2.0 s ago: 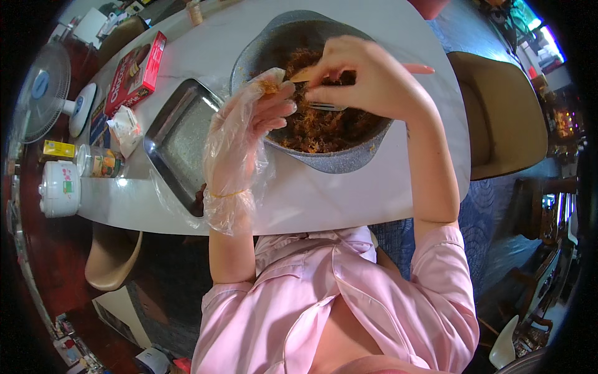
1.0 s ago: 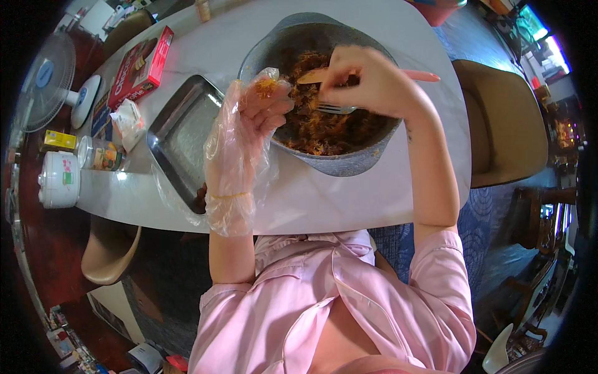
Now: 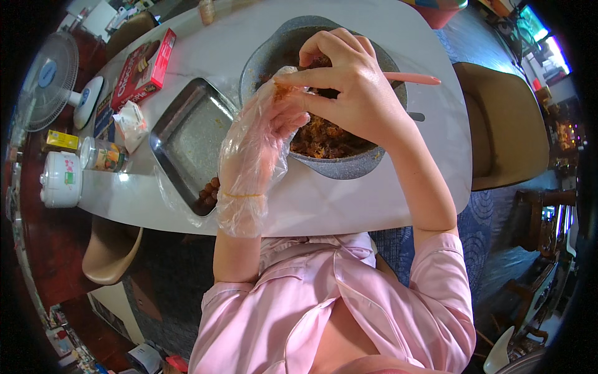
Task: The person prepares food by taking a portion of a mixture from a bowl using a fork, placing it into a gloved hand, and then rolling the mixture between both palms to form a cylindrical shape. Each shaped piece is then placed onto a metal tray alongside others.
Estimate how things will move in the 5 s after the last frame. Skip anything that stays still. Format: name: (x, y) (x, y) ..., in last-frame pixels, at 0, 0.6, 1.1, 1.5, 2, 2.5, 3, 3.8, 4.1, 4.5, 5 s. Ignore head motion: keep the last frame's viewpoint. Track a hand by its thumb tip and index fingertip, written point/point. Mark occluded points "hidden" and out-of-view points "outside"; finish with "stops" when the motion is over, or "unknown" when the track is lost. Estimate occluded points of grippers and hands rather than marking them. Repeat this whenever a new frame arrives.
small ball of brown mixture: (282, 89) (279, 84) (283, 84) (286, 83) (309, 44) (296, 76) (290, 68) (299, 79) hidden hidden hidden
left hand: (262, 95)/(281, 85) (252, 91)/(275, 77) (259, 84)/(279, 70) (257, 84)/(276, 73) (239, 80)/(284, 65) (267, 77)/(300, 65) (256, 79)/(286, 65) (269, 85)/(292, 71) (272, 76)/(330, 68) (253, 77)/(336, 60) (236, 80)/(330, 65)
right hand: (306, 99)/(291, 81) (288, 98)/(277, 75) (299, 95)/(285, 72) (292, 94)/(286, 68) (311, 63)/(305, 49) (310, 78)/(300, 58) (293, 90)/(285, 62) (297, 90)/(285, 60) (286, 94)/(283, 52) (285, 100)/(275, 54) (298, 88)/(299, 38)

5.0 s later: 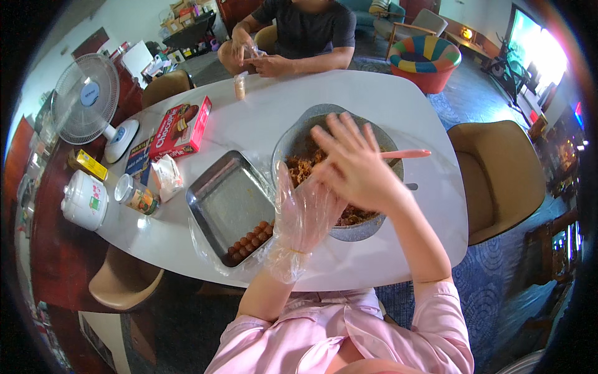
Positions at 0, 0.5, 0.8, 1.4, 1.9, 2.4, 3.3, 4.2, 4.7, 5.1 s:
left hand: (273, 161)/(342, 151) (298, 163)/(357, 158) (288, 165)/(349, 159) (280, 169)/(339, 163) (294, 170)/(358, 168) (289, 180)/(340, 172) (277, 175)/(335, 169) (295, 181)/(320, 167) (301, 180)/(322, 165) (297, 179)/(317, 164)
right hand: (318, 170)/(319, 129) (323, 156)/(324, 119) (322, 158)/(327, 124) (315, 168)/(319, 129) (312, 159)/(312, 121) (295, 183)/(289, 144) (291, 190)/(285, 148) (320, 186)/(310, 173) (330, 182)/(318, 169) (320, 176)/(312, 165)

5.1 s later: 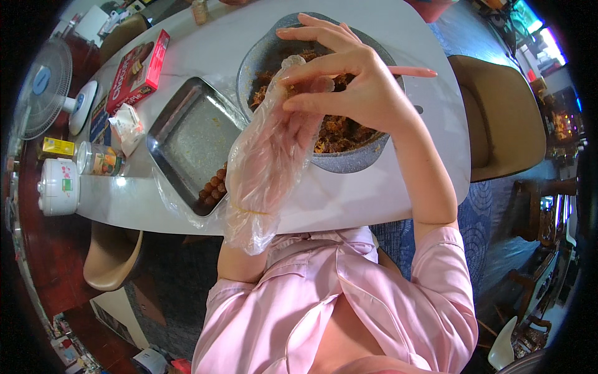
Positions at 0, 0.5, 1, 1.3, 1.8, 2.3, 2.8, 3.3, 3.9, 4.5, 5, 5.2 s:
small ball of brown mixture: (292, 87) (292, 83) (292, 90) (291, 81) (284, 79) hidden hidden hidden hidden hidden (313, 90) (297, 92)
left hand: (267, 97)/(293, 76) (254, 90)/(292, 71) (267, 98)/(296, 75) (260, 90)/(285, 67) (255, 89)/(278, 68) (234, 94)/(304, 83) (260, 88)/(333, 78) (248, 87)/(330, 74) (268, 92)/(343, 90) (250, 96)/(327, 86) (224, 92)/(305, 76) (262, 100)/(297, 84)
right hand: (298, 91)/(286, 78) (298, 73)/(283, 67) (303, 89)/(292, 66) (304, 87)/(293, 66) (290, 92)/(281, 73) (272, 101)/(264, 66) (284, 79)/(281, 39) (279, 96)/(272, 52) (277, 78)/(276, 37) (275, 86)/(281, 41) (317, 100)/(304, 84) (311, 100)/(294, 83)

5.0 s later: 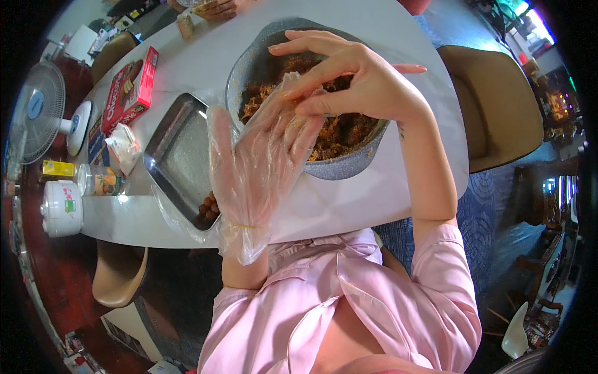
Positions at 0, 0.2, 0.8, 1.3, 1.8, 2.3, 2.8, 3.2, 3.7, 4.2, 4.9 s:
small ball of brown mixture: (301, 99) (286, 102) (238, 110) (238, 108) (238, 107) (238, 107) (256, 106) (284, 104) (277, 107) (273, 108) (281, 103)
left hand: (213, 109)/(292, 85) (252, 113)/(285, 93) (210, 124)/(232, 96) (212, 123)/(236, 97) (218, 117)/(241, 95) (218, 116)/(239, 96) (232, 116)/(256, 96) (266, 115)/(286, 101) (248, 113)/(284, 96) (246, 104)/(285, 92) (256, 107)/(283, 86)
right hand: (306, 108)/(292, 94) (300, 109)/(282, 93) (337, 119)/(322, 109) (318, 139)/(313, 134) (330, 134)/(327, 128) (325, 132)/(323, 126) (316, 111)/(314, 99) (291, 103)/(286, 92) (292, 113)/(278, 98) (294, 110)/(282, 90) (293, 112)/(281, 90)

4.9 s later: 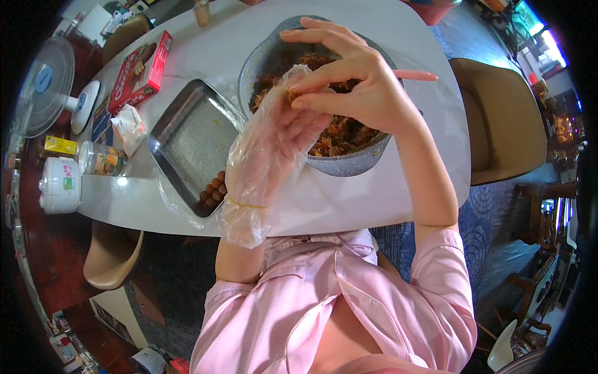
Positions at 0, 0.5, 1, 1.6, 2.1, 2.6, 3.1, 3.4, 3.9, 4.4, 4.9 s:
small ball of brown mixture: (293, 95) hidden hidden hidden hidden (329, 104) (240, 114) (251, 109) (235, 152) (242, 152) (242, 152)
left hand: (268, 97)/(296, 80) (263, 87)/(337, 86) (252, 92)/(317, 80) (266, 91)/(340, 87) (247, 95)/(312, 79) (275, 86)/(333, 85) (213, 104)/(245, 88) (231, 100)/(257, 88) (220, 148)/(223, 127) (218, 157)/(225, 136) (217, 133)/(224, 127)
right hand: (304, 105)/(294, 84) (284, 88)/(274, 54) (278, 99)/(270, 54) (276, 87)/(270, 45) (270, 117)/(260, 72) (334, 33)/(321, 22) (336, 29)/(329, 33) (294, 105)/(279, 82) (355, 37)/(350, 30) (360, 34)/(355, 28) (340, 144)/(337, 129)

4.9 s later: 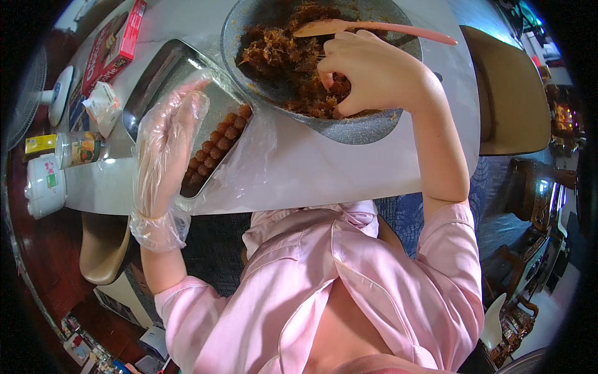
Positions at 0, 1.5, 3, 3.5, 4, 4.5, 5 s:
metal fork: (438, 77) (380, 89) (414, 88) stops
small clump of brown mixture: hidden hidden (317, 61) (330, 66) (339, 53) (334, 58) hidden
left hand: (198, 97)/(207, 88) (303, 105)/(308, 99) (277, 51)/(315, 45) (287, 64)/(330, 56) (273, 47)/(343, 53) (307, 55)/(337, 42) (283, 44)/(356, 43)
right hand: (347, 104)/(343, 87) (386, 93)/(376, 87) (360, 79)/(352, 48) (348, 78)/(337, 54) (346, 64)/(342, 42) (346, 71)/(340, 49) (304, 42)/outside

